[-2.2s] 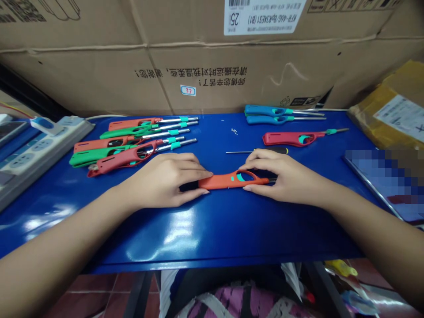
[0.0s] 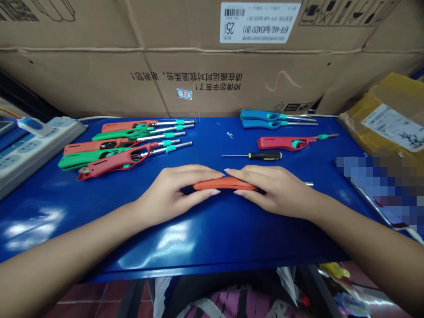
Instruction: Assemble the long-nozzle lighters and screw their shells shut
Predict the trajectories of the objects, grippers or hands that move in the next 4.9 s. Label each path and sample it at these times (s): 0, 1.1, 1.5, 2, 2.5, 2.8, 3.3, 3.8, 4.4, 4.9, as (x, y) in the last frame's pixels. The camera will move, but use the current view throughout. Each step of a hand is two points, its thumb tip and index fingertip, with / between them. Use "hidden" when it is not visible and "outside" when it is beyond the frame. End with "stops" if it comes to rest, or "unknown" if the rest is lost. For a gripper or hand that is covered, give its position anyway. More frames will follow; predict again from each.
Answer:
orange long-nozzle lighter: (231, 184) (228, 186) (226, 176) (235, 175) (233, 174) (236, 175) (238, 182) (241, 185) stops
black and yellow screwdriver: (257, 155) (257, 155) (257, 155) (257, 155) (257, 155) (257, 156) (266, 139) (274, 130) (259, 127) (248, 149)
small silver screw: hidden hidden hidden hidden hidden hidden hidden (229, 133) (202, 167) (207, 177)
left hand: (217, 194)/(226, 178) (212, 196)/(224, 186) (214, 181)/(216, 170) (207, 188)/(214, 165) (208, 191)/(210, 177) (210, 189)/(213, 172) (208, 192)/(215, 177) (213, 199)/(221, 181) (209, 176)/(208, 179) (210, 182)/(215, 182)
right hand: (238, 193)/(224, 173) (242, 190)/(239, 189) (246, 179)/(248, 180) (260, 172)/(258, 169) (265, 157)/(263, 149) (265, 158)/(264, 156) (267, 144)/(264, 138) (275, 135)/(272, 130) (273, 118)/(273, 115) (267, 139)/(266, 136)

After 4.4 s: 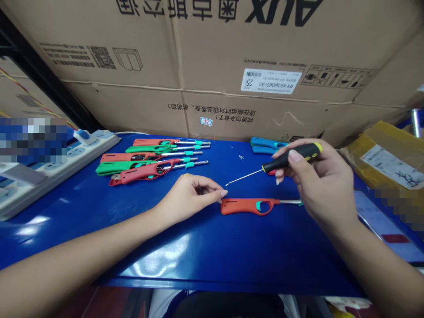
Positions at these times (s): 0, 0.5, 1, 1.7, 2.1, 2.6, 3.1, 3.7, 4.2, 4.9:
black and yellow screwdriver: (281, 162) (271, 174) (274, 173) (267, 176) (271, 176) (257, 175) (250, 182) (252, 180) (252, 180) (250, 184)
small silver screw: (227, 185) (227, 193) (227, 183) (221, 175) (229, 180) (225, 201) stops
left hand: (228, 193)/(226, 195) (230, 198)/(233, 199) (221, 180)/(226, 180) (215, 175)/(220, 172) (215, 165)/(226, 171) (225, 215)/(235, 198) stops
right hand: (287, 153)/(286, 151) (281, 167)/(280, 165) (286, 164)/(287, 163) (271, 175)/(281, 172) (280, 170)/(285, 169) (259, 160)/(264, 160) (257, 167)/(261, 169) (258, 163)/(262, 167) (258, 166)/(262, 167) (256, 172)/(259, 170)

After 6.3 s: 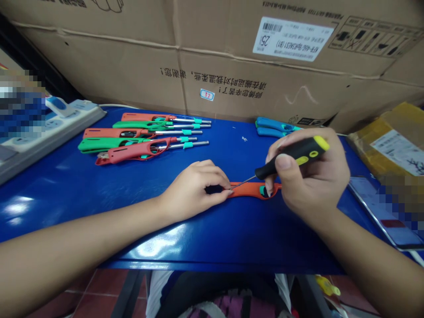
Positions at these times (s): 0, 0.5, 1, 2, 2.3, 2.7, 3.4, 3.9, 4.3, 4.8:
black and yellow screwdriver: (274, 166) (271, 167) (272, 166) (276, 166) (275, 167) (271, 168) (263, 161) (269, 166) (265, 165) (264, 165)
left hand: (233, 192)/(232, 193) (232, 191)/(231, 192) (229, 195)/(232, 188) (233, 194)/(236, 188) (232, 201)/(239, 181) (230, 198)/(239, 183) (230, 198)/(237, 185) (229, 198)/(237, 184) (230, 200)/(238, 186) (231, 202)/(238, 186)
right hand: (275, 157)/(283, 150) (261, 175)/(271, 149) (264, 173)/(275, 148) (281, 162)/(289, 149) (275, 164)/(284, 149) (265, 170)/(276, 153) (257, 171)/(267, 128) (261, 167)/(266, 143) (262, 166)/(268, 127) (266, 168)/(265, 130)

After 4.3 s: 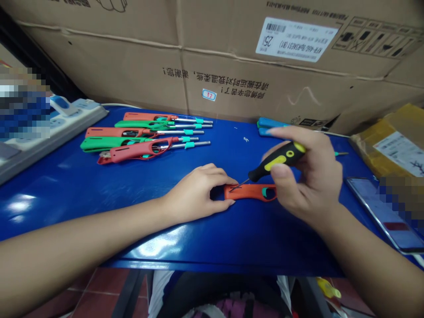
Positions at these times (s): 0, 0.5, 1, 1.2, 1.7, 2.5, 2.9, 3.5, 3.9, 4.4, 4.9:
black and yellow screwdriver: (267, 166) (266, 166) (271, 169) (268, 167) (276, 175) (267, 168) (267, 168) (268, 171) (265, 166) (264, 172) (268, 170)
right hand: (264, 167)/(270, 128) (268, 169)/(268, 131) (270, 169)/(270, 131) (266, 173)/(274, 131) (279, 169)/(267, 148) (279, 168)/(272, 119) (285, 167)/(272, 126) (271, 170)/(269, 136) (284, 161)/(269, 123) (262, 178)/(267, 141) (262, 174)/(263, 137)

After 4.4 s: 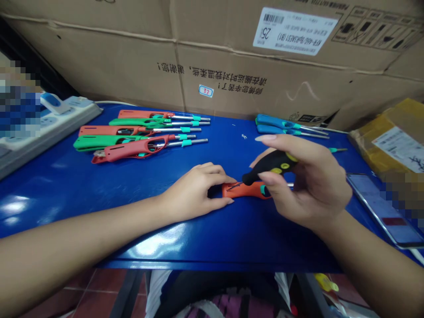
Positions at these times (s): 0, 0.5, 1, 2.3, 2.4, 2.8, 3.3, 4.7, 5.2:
orange long-nozzle lighter: (254, 190) (254, 190) (256, 189) (262, 193) (267, 193) (291, 198) (280, 185) hidden hidden
black and yellow screwdriver: (261, 169) (265, 167) (259, 164) (256, 167) (259, 165) (331, 140) (260, 154) (251, 160) (251, 160)
left hand: (232, 199)/(238, 187) (233, 200)/(238, 186) (233, 200)/(238, 187) (231, 199)/(237, 191) (231, 198)/(237, 190) (226, 198)/(237, 185) (232, 196)/(231, 177) (223, 160)/(222, 162) (242, 182)/(235, 192)
right hand: (259, 175)/(264, 136) (259, 171)/(260, 132) (271, 168)/(259, 120) (259, 169)/(248, 147) (254, 170)/(246, 146) (363, 119)/(368, 77) (270, 153)/(263, 147) (290, 168)/(283, 171) (264, 184)/(256, 188)

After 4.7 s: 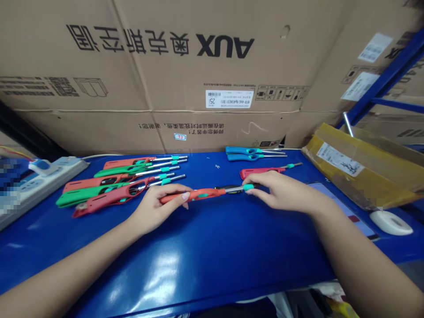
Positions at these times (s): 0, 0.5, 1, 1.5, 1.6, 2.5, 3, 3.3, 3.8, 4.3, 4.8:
orange long-nozzle lighter: (202, 193) (212, 209) (210, 205) (253, 153) (257, 153) (260, 163) (257, 165) stops
black and yellow screwdriver: (232, 192) (232, 192) (232, 192) (232, 192) (232, 192) (231, 185) (246, 194) (249, 194) (250, 187) (236, 191) (229, 188)
red long-nozzle lighter: (266, 172) (266, 172) (266, 172) (266, 172) (266, 172) (266, 172) (271, 171) (258, 171) (223, 208) (219, 226) (216, 220)
left hand: (192, 195)/(194, 195) (208, 211)/(208, 221) (205, 206)/(203, 221) (244, 156)/(242, 156) (250, 158)/(249, 156) (265, 175)/(262, 165) (262, 179)/(261, 168) (246, 176)/(244, 173) (209, 216)/(218, 208) (205, 238)/(215, 215) (206, 226)/(209, 216)
right hand: (249, 190)/(246, 194) (231, 208)/(227, 213) (230, 204)/(229, 207) (231, 195)/(221, 181) (234, 192)/(224, 177) (238, 193)/(236, 187) (250, 204)/(247, 196) (256, 205)/(253, 199) (258, 189)/(253, 186) (248, 192)/(241, 189) (230, 232)/(228, 211)

